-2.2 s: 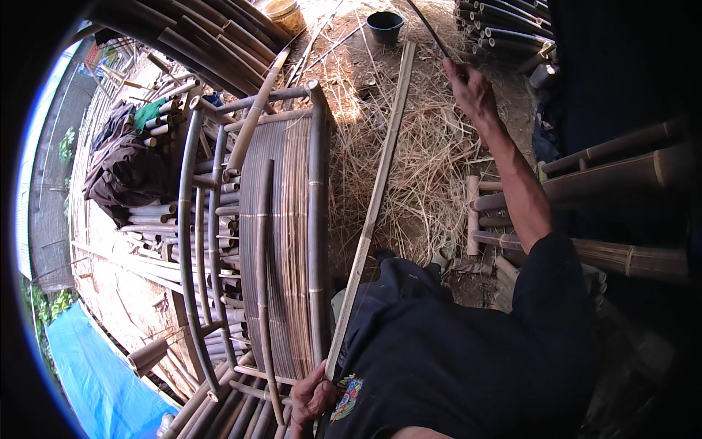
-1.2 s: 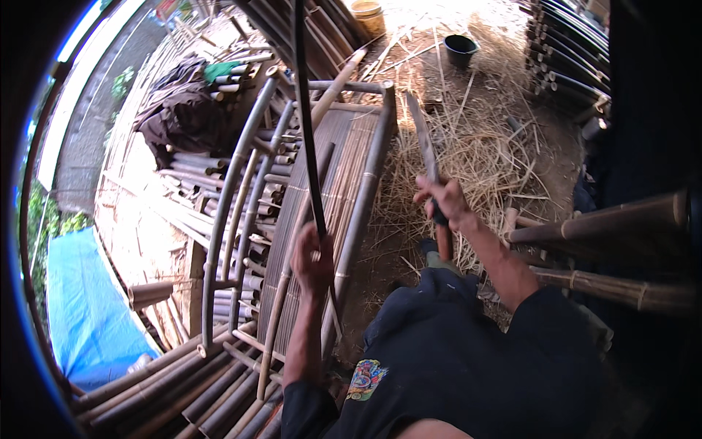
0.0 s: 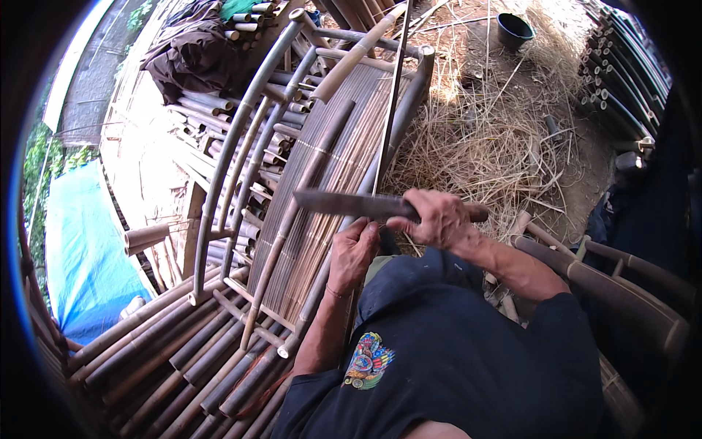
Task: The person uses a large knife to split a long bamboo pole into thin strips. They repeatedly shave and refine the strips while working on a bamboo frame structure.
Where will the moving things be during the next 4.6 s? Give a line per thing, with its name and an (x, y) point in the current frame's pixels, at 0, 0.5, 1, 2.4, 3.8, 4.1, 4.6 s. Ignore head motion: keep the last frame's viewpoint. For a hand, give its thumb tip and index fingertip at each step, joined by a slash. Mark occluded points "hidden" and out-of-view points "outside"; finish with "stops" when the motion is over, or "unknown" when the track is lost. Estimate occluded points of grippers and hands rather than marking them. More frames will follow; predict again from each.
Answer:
large knife: (384, 206) (390, 163) (411, 130) (366, 168) (419, 138) (511, 76) (364, 146)
long bamboo strip: (380, 181) (369, 192) (374, 193) (357, 181) (384, 168) (413, 187) (321, 170)
left hand: (375, 227)/(378, 218) (341, 275)/(346, 258) (304, 310)/(308, 297) (324, 246)/(335, 221) (309, 302)/(323, 279) (302, 328)/(316, 313) (296, 242)/(321, 223)
right hand: (391, 223)/(413, 205) (392, 182)/(421, 180) (414, 156)/(440, 158) (369, 196)/(401, 187) (422, 157)/(449, 145) (512, 94)/(529, 111) (377, 174)/(408, 163)

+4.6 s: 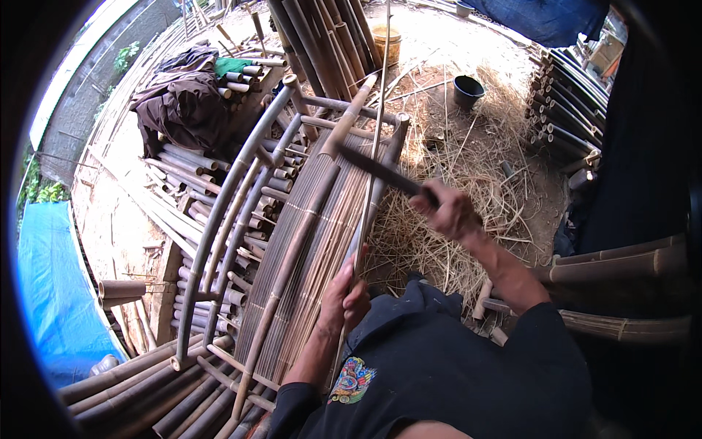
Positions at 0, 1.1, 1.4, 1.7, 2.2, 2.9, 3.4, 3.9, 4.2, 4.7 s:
large knife: (404, 183) (403, 172) (421, 138) (405, 209) (402, 221) (425, 165) (409, 167) (375, 204) (395, 163) (472, 96)
long bamboo strip: (367, 203) (384, 209) (399, 193) (388, 195) (396, 204) (409, 207) (403, 212) (379, 193) (385, 208) (405, 212)
left hand: (346, 269)/(363, 253) (354, 300)/(370, 288) (371, 277)/(386, 270) (377, 247)/(387, 246) (396, 245)/(396, 244) (414, 285)/(405, 276) (398, 285)/(385, 274) (363, 249)/(373, 236) (359, 278)/(370, 262) (329, 347)/(344, 327)
right hand: (421, 200)/(432, 197) (415, 180)/(425, 182) (427, 156)/(435, 166) (414, 217)/(423, 213) (413, 224)/(421, 219) (424, 161)/(420, 177) (397, 174)/(400, 183) (391, 222)/(402, 201) (404, 185)/(418, 181) (461, 122)/(468, 132)

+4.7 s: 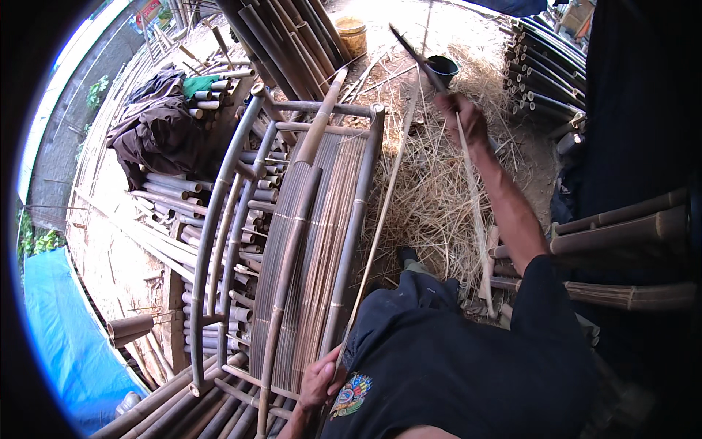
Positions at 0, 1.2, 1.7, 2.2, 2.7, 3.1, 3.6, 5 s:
large knife: (434, 79) (362, 206) (353, 230) (414, 114) (433, 105) (467, 54) (476, 44) (447, 72)
long bamboo strip: (383, 214) (349, 221) (351, 219) (382, 202) (414, 174) (423, 178) (398, 159) (422, 169)
left hand: (330, 362)/(341, 339) (346, 264)/(344, 249) (346, 284)/(342, 266) (342, 342)/(342, 325) (376, 332)/(375, 314) (381, 344)/(379, 337) (398, 260)/(392, 247) (398, 319)/(400, 307)
right hand: (426, 109)/(437, 117) (365, 232)/(387, 217) (364, 234)/(386, 217) (417, 136)/(434, 141) (448, 111)/(455, 116) (477, 64)/(481, 70) (487, 53)/(491, 68) (454, 88)/(460, 95)

